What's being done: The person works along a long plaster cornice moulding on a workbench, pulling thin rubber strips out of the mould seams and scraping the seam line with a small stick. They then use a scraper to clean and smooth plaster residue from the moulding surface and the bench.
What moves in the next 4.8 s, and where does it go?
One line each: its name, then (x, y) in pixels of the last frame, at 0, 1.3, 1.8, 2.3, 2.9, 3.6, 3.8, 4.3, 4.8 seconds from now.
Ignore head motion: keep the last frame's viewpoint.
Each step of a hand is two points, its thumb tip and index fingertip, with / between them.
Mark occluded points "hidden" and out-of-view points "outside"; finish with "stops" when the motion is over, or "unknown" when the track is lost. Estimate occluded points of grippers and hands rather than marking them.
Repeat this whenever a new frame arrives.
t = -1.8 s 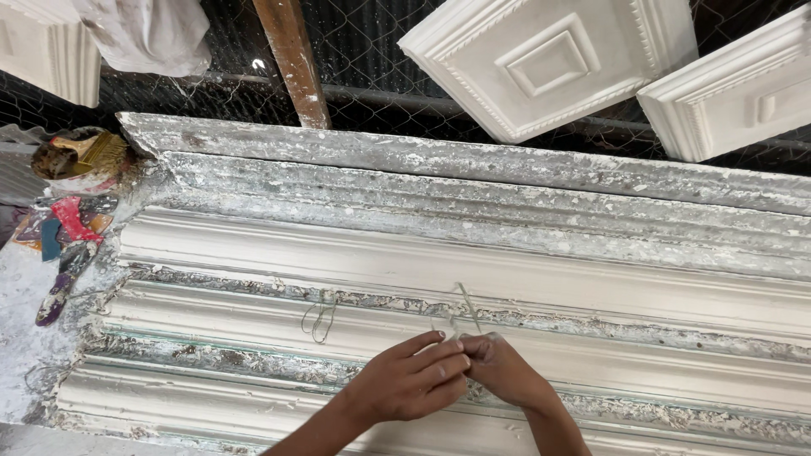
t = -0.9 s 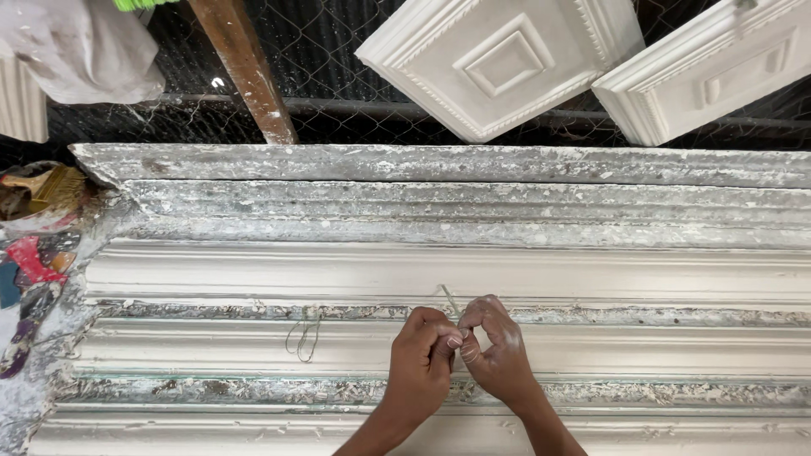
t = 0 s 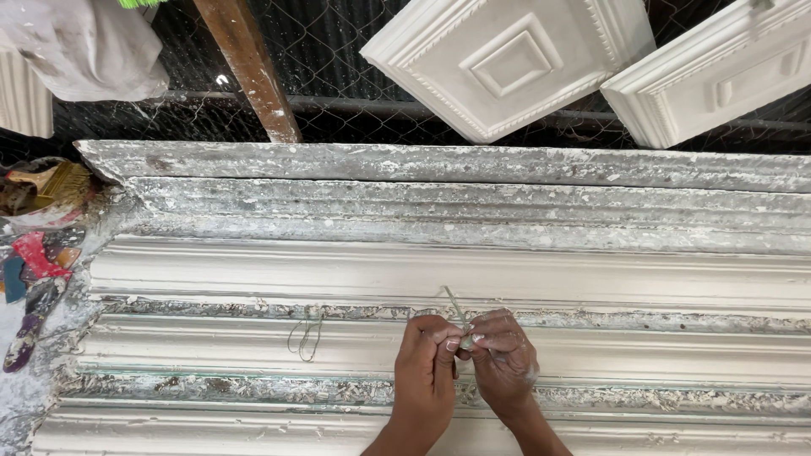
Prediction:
thin green strip: (465, 341) (447, 327) (453, 329) (455, 334) (448, 329) (444, 340) (437, 330) (451, 333) (469, 351)
left hand: (454, 340)/(462, 337) (442, 330)/(446, 333) (453, 334)/(450, 340) (451, 342)/(453, 332) (427, 336)/(435, 334) (435, 354)/(436, 362) (424, 336)/(436, 333) (443, 348)/(453, 346) (444, 374)/(459, 380)
right hand: (467, 343)/(478, 339) (450, 335)/(453, 324) (456, 334)/(457, 332) (466, 337)/(463, 330) (442, 337)/(436, 324) (460, 346)/(455, 337) (463, 333)/(460, 329) (477, 327)/(479, 328) (484, 328)/(490, 328)

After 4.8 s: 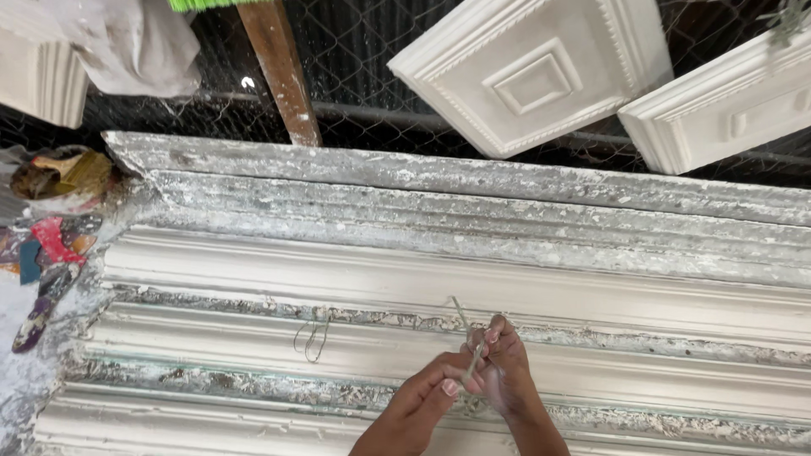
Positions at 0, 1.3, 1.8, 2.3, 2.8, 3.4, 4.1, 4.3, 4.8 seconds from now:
thin green strip: (474, 362) (418, 363) (468, 369) (440, 347) (456, 360) (449, 359) (408, 375) (425, 362) (381, 331)
left hand: (449, 383)/(463, 391) (403, 334)/(413, 329) (460, 402)/(464, 410) (426, 348)/(415, 353) (410, 356)/(420, 363) (437, 381)/(449, 394) (389, 338)/(383, 335) (405, 359)/(401, 355) (382, 354)/(383, 353)
right hand: (490, 340)/(495, 341) (442, 387)/(455, 386) (481, 347)/(485, 347) (463, 358)/(470, 359) (471, 339)/(476, 341) (463, 344)/(465, 349) (427, 378)/(434, 377) (447, 364)/(453, 363) (465, 333)/(478, 323)

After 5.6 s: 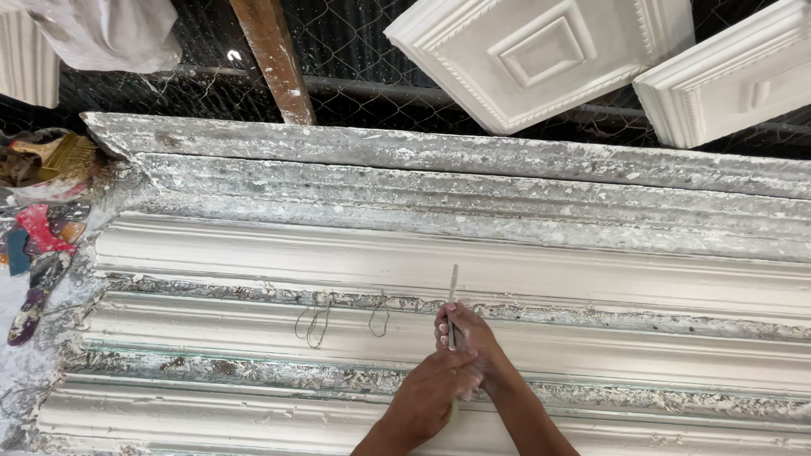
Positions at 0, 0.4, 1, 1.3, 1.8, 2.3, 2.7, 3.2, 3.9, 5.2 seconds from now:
thin green strip: (451, 317) (434, 327) (440, 344) (441, 336) (441, 351) (450, 374) (446, 324) (457, 309) (423, 346) (468, 329)
left hand: (465, 388)/(470, 380) (415, 353)/(430, 354) (440, 361)/(451, 363) (445, 356)/(449, 354) (442, 342)/(447, 345) (420, 369)/(434, 353) (404, 336)/(406, 334) (432, 348)/(434, 346) (453, 391)/(455, 390) (449, 327)/(447, 331)
right hand: (451, 304)/(445, 314) (455, 305)/(442, 314) (472, 316)/(456, 327) (463, 322)/(445, 328) (447, 328)/(431, 336) (438, 357)/(434, 363) (460, 329)/(446, 312) (443, 330)/(427, 329) (453, 382)/(445, 380) (460, 339)/(472, 331)

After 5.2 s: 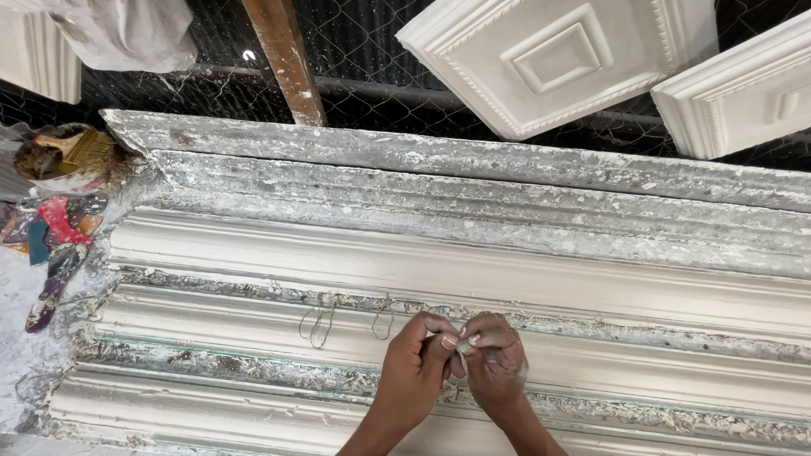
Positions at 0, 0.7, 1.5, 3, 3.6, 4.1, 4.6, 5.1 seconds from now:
thin green strip: (463, 346) (455, 344) (443, 335) (454, 332) (455, 362) (437, 330) (440, 351) (475, 363)
left hand: (452, 335)/(449, 339) (447, 353)/(446, 340) (437, 336)/(439, 340) (441, 343)/(450, 341) (435, 351)/(425, 379) (420, 333)/(434, 329) (429, 331)/(433, 325) (458, 390)/(465, 403)
right hand: (463, 347)/(475, 340) (457, 346)/(466, 344) (448, 341)/(448, 330) (447, 344)/(449, 319) (479, 346)/(479, 363) (478, 331)/(476, 329) (460, 371)/(468, 368) (493, 344)/(495, 342)

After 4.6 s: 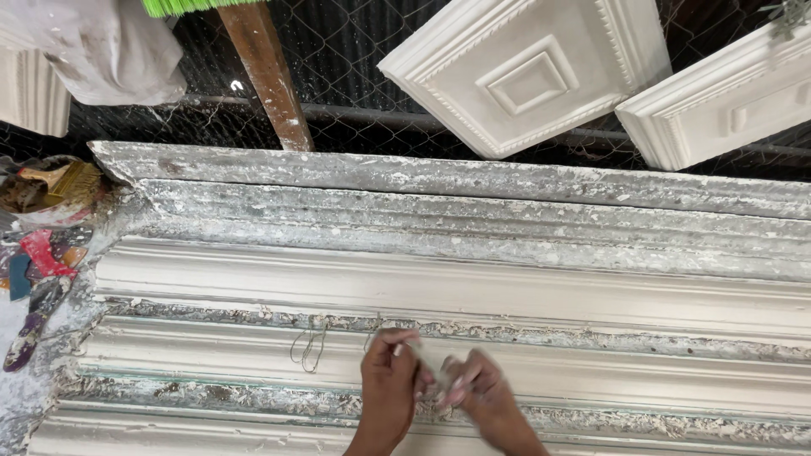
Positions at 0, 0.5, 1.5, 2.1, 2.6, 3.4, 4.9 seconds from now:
thin green strip: (373, 332) (373, 332) (373, 332) (373, 332) (373, 332) (373, 332) (372, 376)
thin green strip: (433, 367) (469, 378) (474, 366) (477, 371) (436, 341) (365, 348) (384, 368)
left hand: (422, 348)/(425, 342) (454, 406)/(461, 419) (444, 365)/(455, 380) (470, 372)/(461, 374) (432, 320)/(426, 306) (368, 342)/(368, 343) (320, 352)/(308, 349)
right hand: (455, 386)/(462, 383) (486, 358)/(488, 356) (491, 353)/(496, 354) (497, 353)/(500, 354) (468, 374)/(480, 374) (437, 355)/(434, 343) (396, 371)/(401, 370)

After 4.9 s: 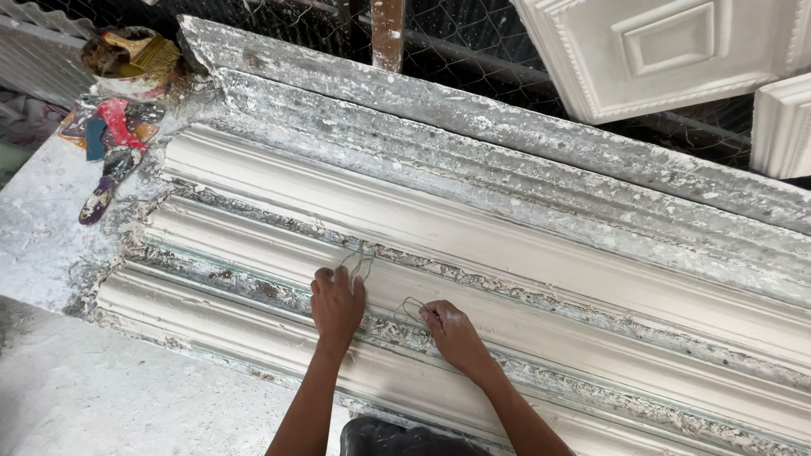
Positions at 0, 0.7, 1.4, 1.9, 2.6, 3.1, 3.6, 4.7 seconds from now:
thin green strip: (413, 308) (397, 288) (394, 290) (394, 288) hidden hidden hidden hidden
thin green strip: (413, 308) (402, 294) (402, 299) (406, 298) hidden hidden hidden hidden
bunch of knotted green loops: (359, 265) (369, 275) (392, 290) (397, 290) (315, 331) (433, 370) (514, 363) outside
left hand: (354, 278)/(343, 273) (360, 284)/(357, 281) (378, 295)/(387, 285) (399, 284)/(410, 283) (306, 309)/(305, 293) (405, 337)/(404, 332) (502, 332)/(496, 326) (554, 325)/(547, 305)
right hand: (425, 313)/(428, 313) (416, 297)/(419, 297) (413, 301)/(419, 289) (411, 303)/(419, 291) (338, 329)/(343, 335) (440, 363)/(437, 361) (499, 353)/(498, 350) outside

